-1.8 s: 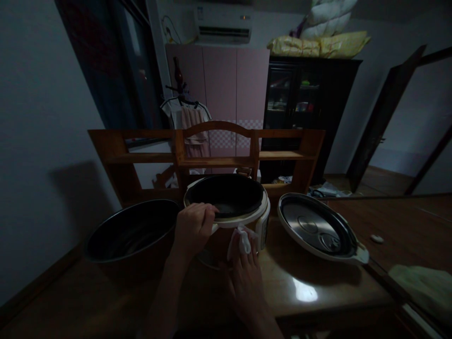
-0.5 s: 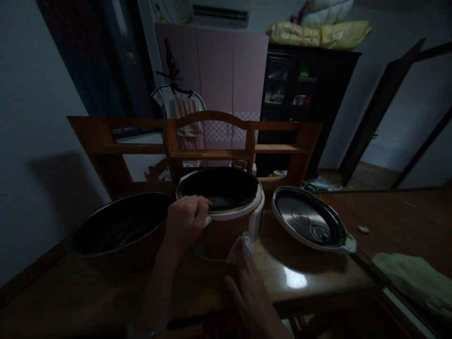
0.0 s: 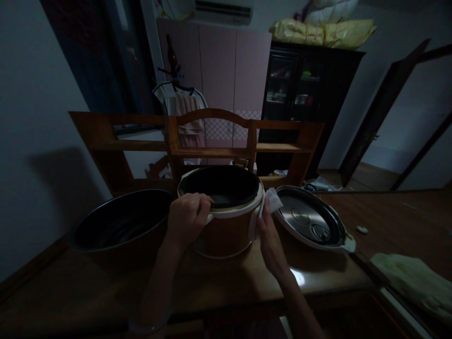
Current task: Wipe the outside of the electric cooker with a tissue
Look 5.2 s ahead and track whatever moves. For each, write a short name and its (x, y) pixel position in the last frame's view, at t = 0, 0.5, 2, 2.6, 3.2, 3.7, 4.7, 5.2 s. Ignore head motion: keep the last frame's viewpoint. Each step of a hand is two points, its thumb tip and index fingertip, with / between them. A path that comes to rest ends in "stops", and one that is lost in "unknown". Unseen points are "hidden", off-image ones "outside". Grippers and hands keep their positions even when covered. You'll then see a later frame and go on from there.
white tissue: (270, 203) hidden (257, 244) hidden hidden (266, 210) (282, 237) (264, 215)

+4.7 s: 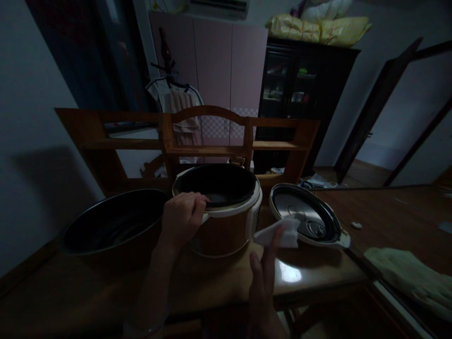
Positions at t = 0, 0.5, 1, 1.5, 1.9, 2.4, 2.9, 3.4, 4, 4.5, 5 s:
white tissue: (278, 234) (261, 213) (253, 223) (280, 220) (255, 218) (227, 230) (229, 239) (237, 241) (234, 226) (235, 228) (236, 233)
right hand: (256, 247)/(278, 226) (253, 226)/(266, 207) (244, 240)/(260, 215) (272, 231)/(288, 215) (241, 234)/(261, 215) (204, 259)/(231, 228) (207, 267)/(231, 238) (214, 264)/(241, 238) (208, 253)/(235, 225) (211, 253)/(237, 225) (214, 258)/(238, 230)

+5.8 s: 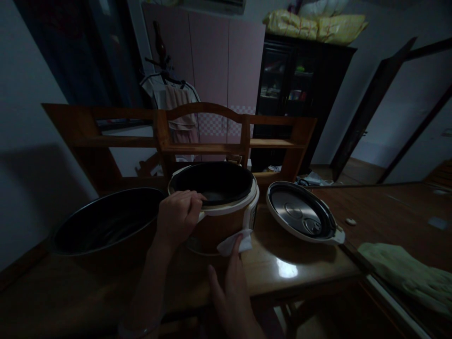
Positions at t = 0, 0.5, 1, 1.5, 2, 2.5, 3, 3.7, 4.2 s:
white tissue: (236, 242) (236, 233) (239, 219) (237, 234) (235, 243) (224, 254) (243, 236) (227, 236) (233, 246)
right hand: (215, 266)/(240, 239) (214, 259)/(242, 231) (214, 246)/(242, 218) (218, 262)/(241, 231) (214, 271)/(239, 240) (202, 286)/(229, 253) (213, 266)/(243, 237) (204, 265)/(226, 234) (209, 274)/(232, 245)

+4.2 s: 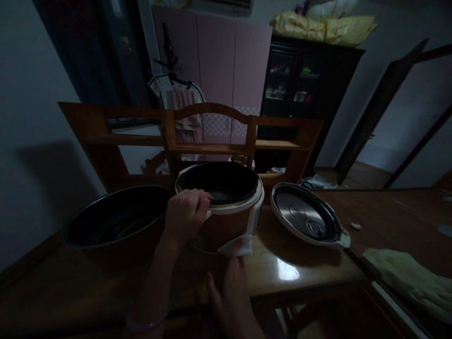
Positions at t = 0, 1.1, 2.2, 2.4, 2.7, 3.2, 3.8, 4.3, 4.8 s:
white tissue: (237, 246) (238, 236) (237, 236) (238, 239) (240, 241) (240, 236) (241, 224) (239, 239) (241, 244)
right hand: (213, 272)/(237, 244) (212, 263)/(238, 235) (216, 263)/(237, 234) (217, 265)/(239, 235) (219, 267)/(241, 237) (216, 264)/(241, 234) (216, 252)/(240, 223) (220, 268)/(240, 237) (223, 274)/(242, 241)

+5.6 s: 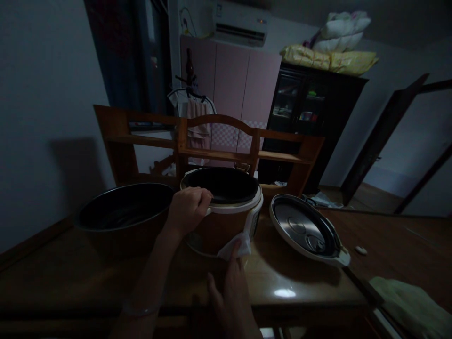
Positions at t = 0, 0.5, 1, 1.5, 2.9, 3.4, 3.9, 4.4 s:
white tissue: (235, 247) (238, 222) (235, 230) (231, 234) (235, 248) (239, 222) (229, 238) (240, 233)
right hand: (216, 273)/(238, 244) (212, 246)/(239, 220) (211, 251)/(233, 230) (209, 256)/(232, 234) (212, 265)/(234, 244) (212, 244)/(239, 220) (210, 268)/(226, 237) (216, 257)/(241, 232)

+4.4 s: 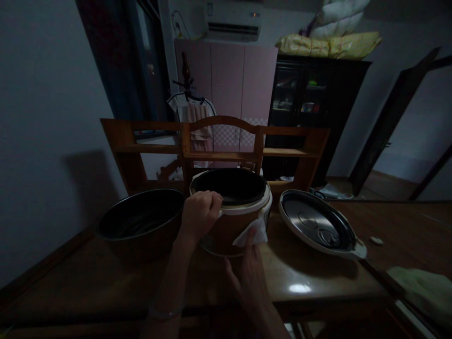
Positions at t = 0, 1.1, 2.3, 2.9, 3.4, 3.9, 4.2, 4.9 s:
white tissue: (252, 233) (246, 242) (251, 253) (251, 254) (271, 248) (264, 223) (261, 221) (249, 223)
right hand: (230, 258)/(253, 231) (228, 270)/(245, 240) (234, 279)/(252, 248) (234, 277)/(253, 247) (246, 270)/(272, 246) (239, 242)/(266, 219) (237, 241)/(261, 216) (224, 248)/(248, 219)

